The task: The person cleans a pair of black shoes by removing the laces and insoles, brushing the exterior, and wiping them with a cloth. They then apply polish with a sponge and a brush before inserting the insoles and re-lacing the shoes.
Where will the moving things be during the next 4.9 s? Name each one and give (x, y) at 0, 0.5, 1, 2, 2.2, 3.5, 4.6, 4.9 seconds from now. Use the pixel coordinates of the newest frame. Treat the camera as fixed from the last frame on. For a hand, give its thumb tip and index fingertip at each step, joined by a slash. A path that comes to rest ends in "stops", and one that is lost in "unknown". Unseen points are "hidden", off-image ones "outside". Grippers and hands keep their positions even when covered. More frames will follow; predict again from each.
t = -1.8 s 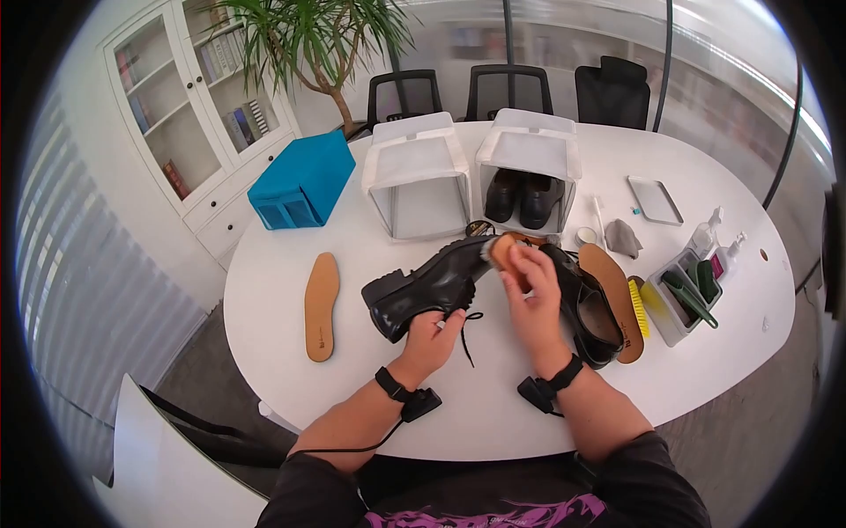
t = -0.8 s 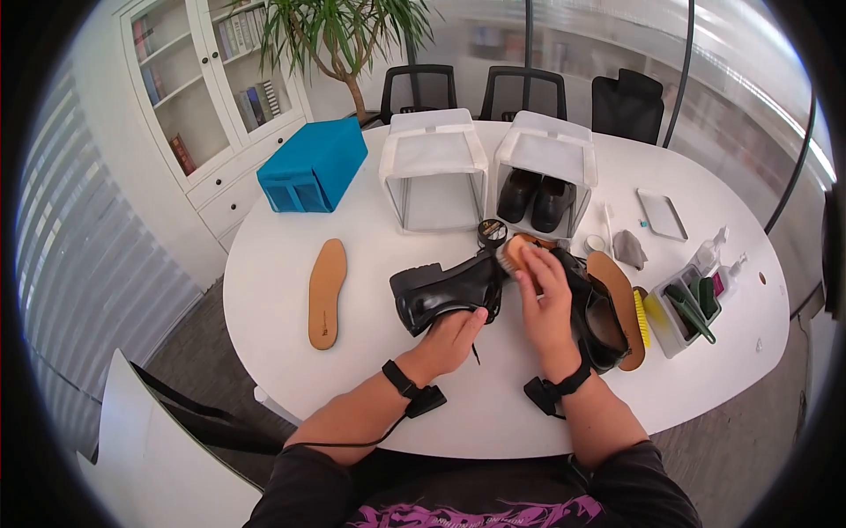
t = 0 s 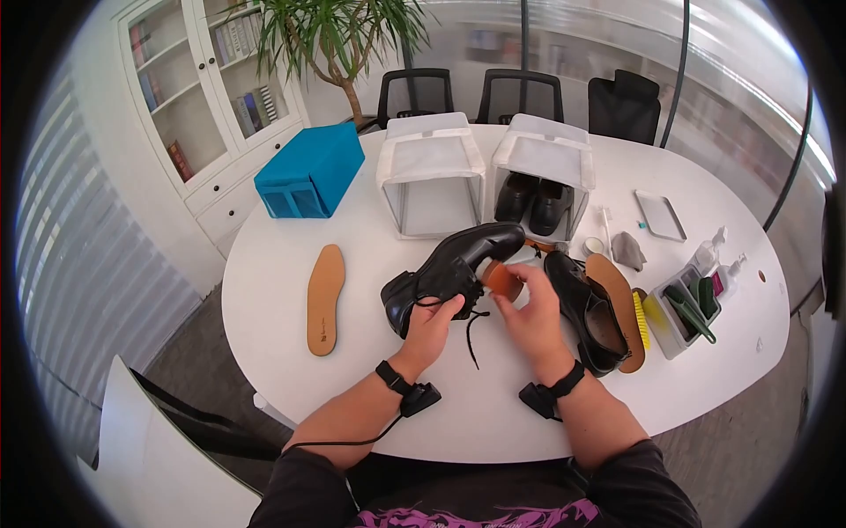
black leather shoe with laces: (447, 273) (467, 249) (429, 246) (390, 257) (385, 258) (415, 269) (464, 256) (449, 259)
wooden shoe brush: (500, 279) (514, 266) (471, 314) (472, 310) (482, 296) (477, 330) (502, 281) (480, 291)
left hand: (457, 293)/(467, 290) (416, 275)/(440, 258) (407, 259)/(428, 249) (365, 259)/(393, 241) (365, 275)/(394, 257) (380, 259)/(413, 248) (471, 324)/(477, 295) (448, 304)/(475, 292)
right hand: (495, 297)/(510, 267) (498, 287)/(528, 265) (470, 335)/(482, 307) (472, 317)/(482, 302) (487, 299)/(486, 295) (479, 329)/(482, 322) (495, 307)/(517, 296) (478, 320)/(499, 306)

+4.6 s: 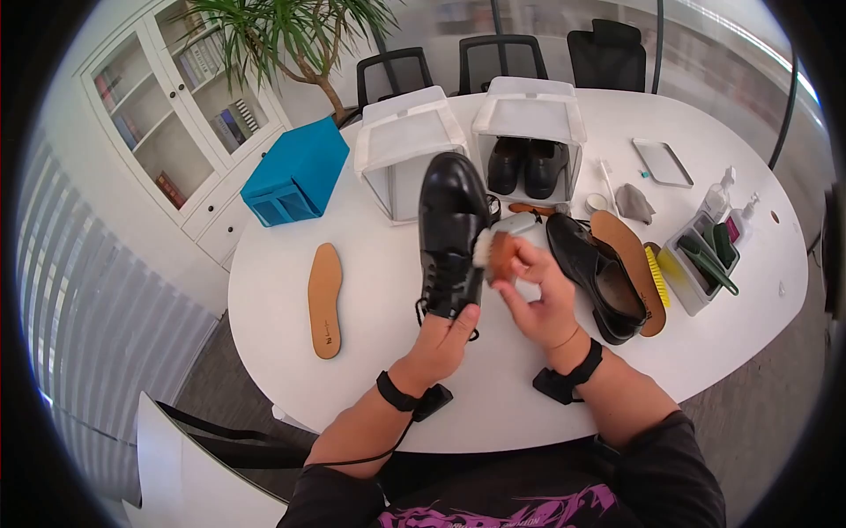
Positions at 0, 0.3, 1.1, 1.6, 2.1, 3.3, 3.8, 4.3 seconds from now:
black leather shoe with laces: (452, 235) (436, 241) (445, 243) (408, 237) (471, 248) (440, 293) (440, 256) (404, 258)
wooden shoe brush: (497, 256) (474, 270) (489, 263) (454, 293) (535, 230) (451, 277) (511, 236) (468, 282)
left hand: (470, 307)/(473, 274) (441, 290)/(471, 271) (443, 295)/(466, 275) (408, 283)/(433, 297) (480, 319)/(487, 295) (475, 338)/(468, 339) (459, 298)/(447, 307) (364, 253)/(388, 235)
right hand: (494, 285)/(515, 270) (476, 302)/(497, 284) (484, 286)/(505, 268) (464, 319)/(479, 299) (537, 253)/(557, 233) (473, 301)/(460, 276) (509, 258)/(520, 235) (473, 302)/(481, 270)

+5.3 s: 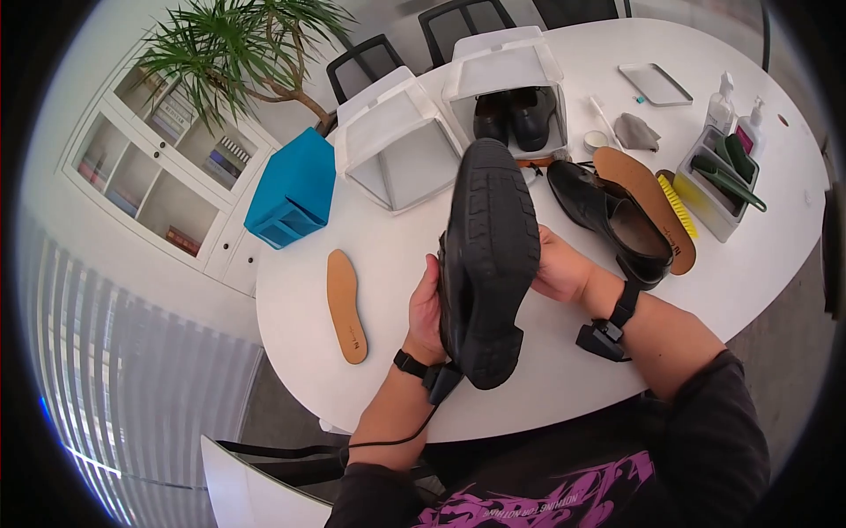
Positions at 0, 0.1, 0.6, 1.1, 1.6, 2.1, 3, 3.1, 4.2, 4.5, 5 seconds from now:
black leather shoe with laces: (489, 261) (479, 256) (400, 242) (443, 197) (375, 241) (312, 299) (285, 302) (288, 303) (314, 249) (360, 239) (317, 268)
wooden shoe brush: hidden hidden (488, 347) (499, 227) (418, 301) (431, 258) (400, 329) (403, 344) (458, 252) (487, 240) (444, 262)
left hand: (428, 256)/(473, 242) (418, 253)/(465, 236) (356, 254)/(380, 229) (451, 265)/(457, 236) (384, 247)/(412, 223) (427, 263)/(466, 259) (381, 251)/(405, 276) (380, 252)/(405, 276) (393, 251)/(392, 255) (413, 259)/(408, 253) (417, 290)/(455, 244)
right hand: (501, 246)/(484, 235) (497, 248)/(479, 239) (483, 355)/(454, 335) (487, 268)/(503, 197) (480, 312)/(460, 271) (487, 261)/(488, 218) (479, 310)/(466, 282) (483, 317)/(470, 291) (505, 253)/(495, 221) (523, 246)/(512, 215) (467, 337)/(452, 249)

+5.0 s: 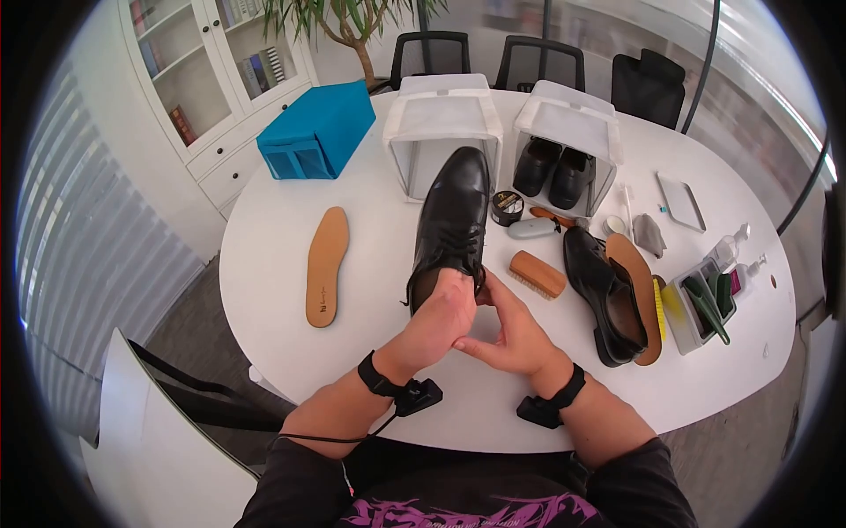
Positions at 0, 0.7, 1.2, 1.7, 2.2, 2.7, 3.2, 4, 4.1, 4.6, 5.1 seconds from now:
black leather shoe with laces: (451, 234) (456, 285) (466, 279) (466, 279) (466, 279) (466, 279) (466, 279) (466, 279) (466, 279) (466, 279) (442, 277)
tan insole: (326, 265) (326, 265) (328, 253) (366, 231) (428, 235) (448, 246) (422, 247) (362, 262) (361, 260) (340, 259) (340, 259)
left hand: (441, 286)/(481, 259) (423, 250)/(474, 258) (347, 260)/(314, 247) (367, 218)/(353, 215) (425, 240)/(422, 207) (447, 253)/(444, 213) (406, 227)/(412, 206) (345, 235)/(323, 229) (352, 234)/(331, 220) (478, 307)/(474, 303) (471, 307)/(433, 313)
right hand: (454, 347)/(474, 262) (483, 293)/(487, 278) (512, 277)/(527, 250) (523, 281)/(548, 245) (475, 338)/(508, 268) (461, 344)/(493, 270) (473, 335)/(491, 273) (569, 249)/(576, 233) (605, 230)/(607, 219) (584, 247)/(583, 233) (541, 241)/(539, 222)

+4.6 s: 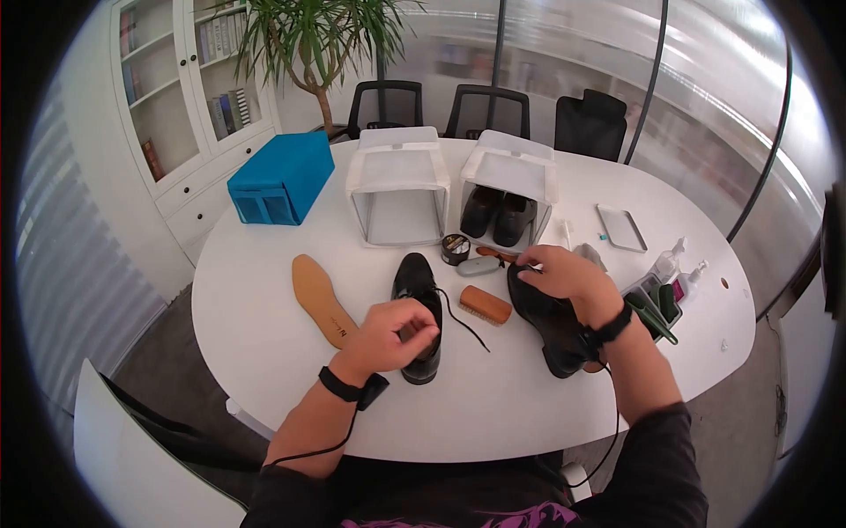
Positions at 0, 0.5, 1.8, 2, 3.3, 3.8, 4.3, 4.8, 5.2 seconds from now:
black leather shoe with laces: (418, 304) (401, 309) (391, 270) (400, 281) (412, 276) (383, 265) (410, 275) (395, 303) (427, 287)
gray shoe polish sponge: (478, 265) (473, 271) (598, 253) (583, 250) (439, 301) (423, 324) (443, 250) (410, 275) (350, 297)
left hand: (433, 332)/(429, 328) (428, 332)/(395, 341) (327, 270)/(386, 255) (335, 263)/(401, 261) (361, 267)/(415, 262) (345, 264)/(385, 256) (431, 316)/(420, 324) (431, 339)/(428, 338) (435, 346)/(442, 322)
right hand: (523, 276)/(522, 265) (487, 276)/(484, 260) (594, 250)/(603, 244) (579, 251)/(587, 244) (445, 304)/(454, 286) (424, 340)/(421, 323) (448, 266)/(454, 238) (403, 289)/(416, 274) (349, 326)/(365, 312)

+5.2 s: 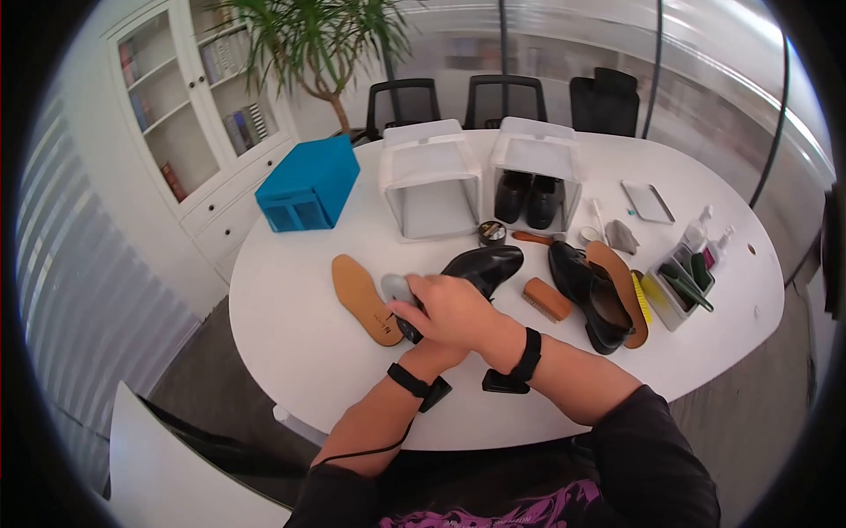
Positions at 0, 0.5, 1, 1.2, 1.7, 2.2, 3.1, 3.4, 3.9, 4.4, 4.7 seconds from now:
black leather shoe with laces: (469, 275) (446, 278) (412, 234) (413, 256) (432, 277) stops
gray shoe polish sponge: (398, 289) (500, 243) (533, 242) (526, 265) (479, 281) stops
tan insole: (623, 286) (623, 286) (623, 286) (623, 286) (621, 284) (640, 238) (632, 260) (632, 260) (627, 262) (599, 265) (596, 293)
black leather shoe without laces: (588, 296) (588, 296) (588, 296) (588, 296) (588, 296) (588, 296) (569, 306) (562, 308) stops
left hand: (483, 332)/(487, 308) (471, 308)/(458, 315) (400, 261)/(411, 275) (381, 256)/(397, 245) (422, 265)/(420, 274) (414, 265)/(423, 254) (419, 268)/(429, 258) stops
right hand: (399, 318)/(413, 303) (487, 260)/(503, 253) (519, 251)/(538, 246) (518, 257)/(534, 252) (627, 289)/(638, 274) (651, 242)/(657, 238) (584, 311)/(590, 293) (643, 259)/(643, 253) (626, 289)/(643, 280) (624, 300)/(630, 288) (629, 307)/(629, 308)

